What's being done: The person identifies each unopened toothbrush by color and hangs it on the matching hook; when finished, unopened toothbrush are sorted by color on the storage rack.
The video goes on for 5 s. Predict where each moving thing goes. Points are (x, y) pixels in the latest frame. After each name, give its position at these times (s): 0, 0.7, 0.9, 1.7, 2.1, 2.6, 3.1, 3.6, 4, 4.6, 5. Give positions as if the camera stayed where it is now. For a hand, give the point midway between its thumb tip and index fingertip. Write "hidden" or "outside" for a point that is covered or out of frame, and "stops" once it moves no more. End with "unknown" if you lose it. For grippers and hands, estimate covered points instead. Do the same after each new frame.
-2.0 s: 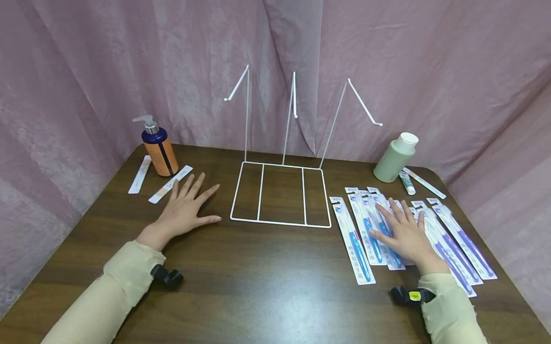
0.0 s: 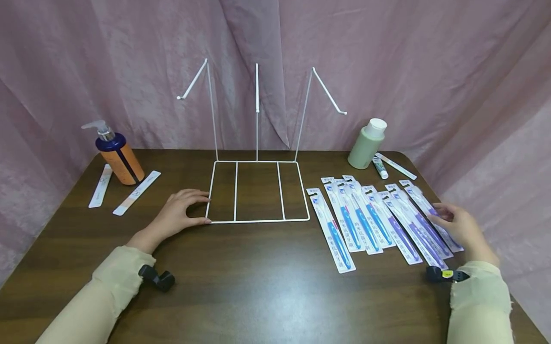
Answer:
purple toothbrush package: (430, 216) (430, 214) (431, 215) (439, 185) (427, 159) (387, 145) (362, 149) (345, 151) (334, 142) (320, 125) (315, 118)
right hand: (425, 211) (433, 221) (435, 221) (446, 192) (431, 171) (395, 163) (370, 167) (352, 168) (337, 162) (319, 145) (314, 136)

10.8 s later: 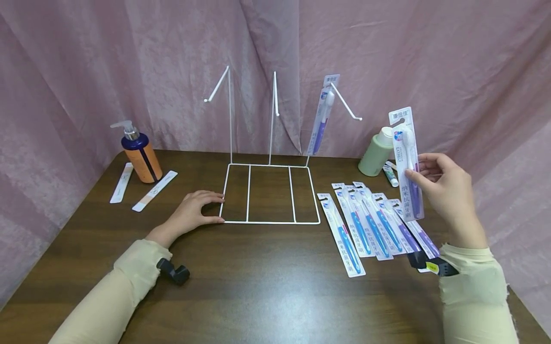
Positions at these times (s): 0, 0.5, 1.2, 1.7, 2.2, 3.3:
purple toothbrush package: (407, 164) (379, 156) (356, 157) (344, 147) (334, 136) (324, 123)
right hand: (408, 165) (381, 160) (358, 161) (345, 151) (336, 140) (324, 128)

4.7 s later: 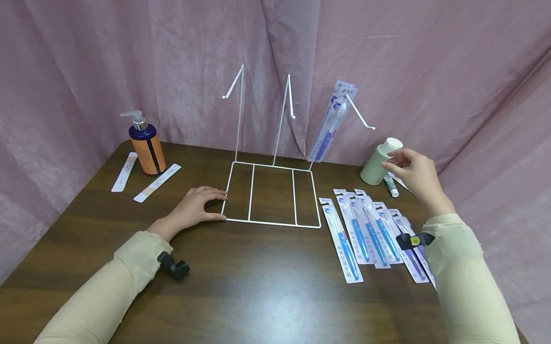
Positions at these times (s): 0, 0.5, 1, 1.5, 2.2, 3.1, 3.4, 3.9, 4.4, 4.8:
purple toothbrush package: (419, 252) (419, 252) (419, 252) (419, 252) (421, 251) (431, 243) (433, 227) (422, 192) (404, 172) (390, 166)
right hand: (382, 161) (401, 189) (412, 214) (412, 233) (410, 240) (427, 233) (429, 217) (422, 186) (405, 169) (391, 165)

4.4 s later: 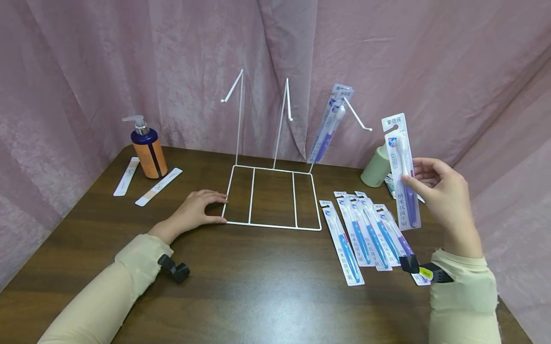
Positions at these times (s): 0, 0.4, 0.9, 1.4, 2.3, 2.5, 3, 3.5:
purple toothbrush package: (402, 172) (388, 166) (368, 168) (355, 158) (339, 139) (337, 137) (334, 133) (332, 131)
right hand: (404, 170) (389, 166) (370, 168) (356, 160) (340, 142) (339, 140) (334, 137) (339, 135)

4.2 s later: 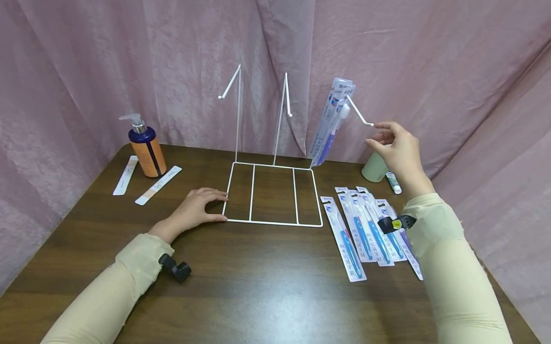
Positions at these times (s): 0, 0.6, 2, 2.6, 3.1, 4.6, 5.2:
purple toothbrush package: (404, 240) (404, 240) (404, 240) (406, 239) (406, 238) (421, 199) (408, 174)
right hand: (367, 134) (391, 162) (394, 219) (395, 225) (396, 225) (416, 186) (408, 164)

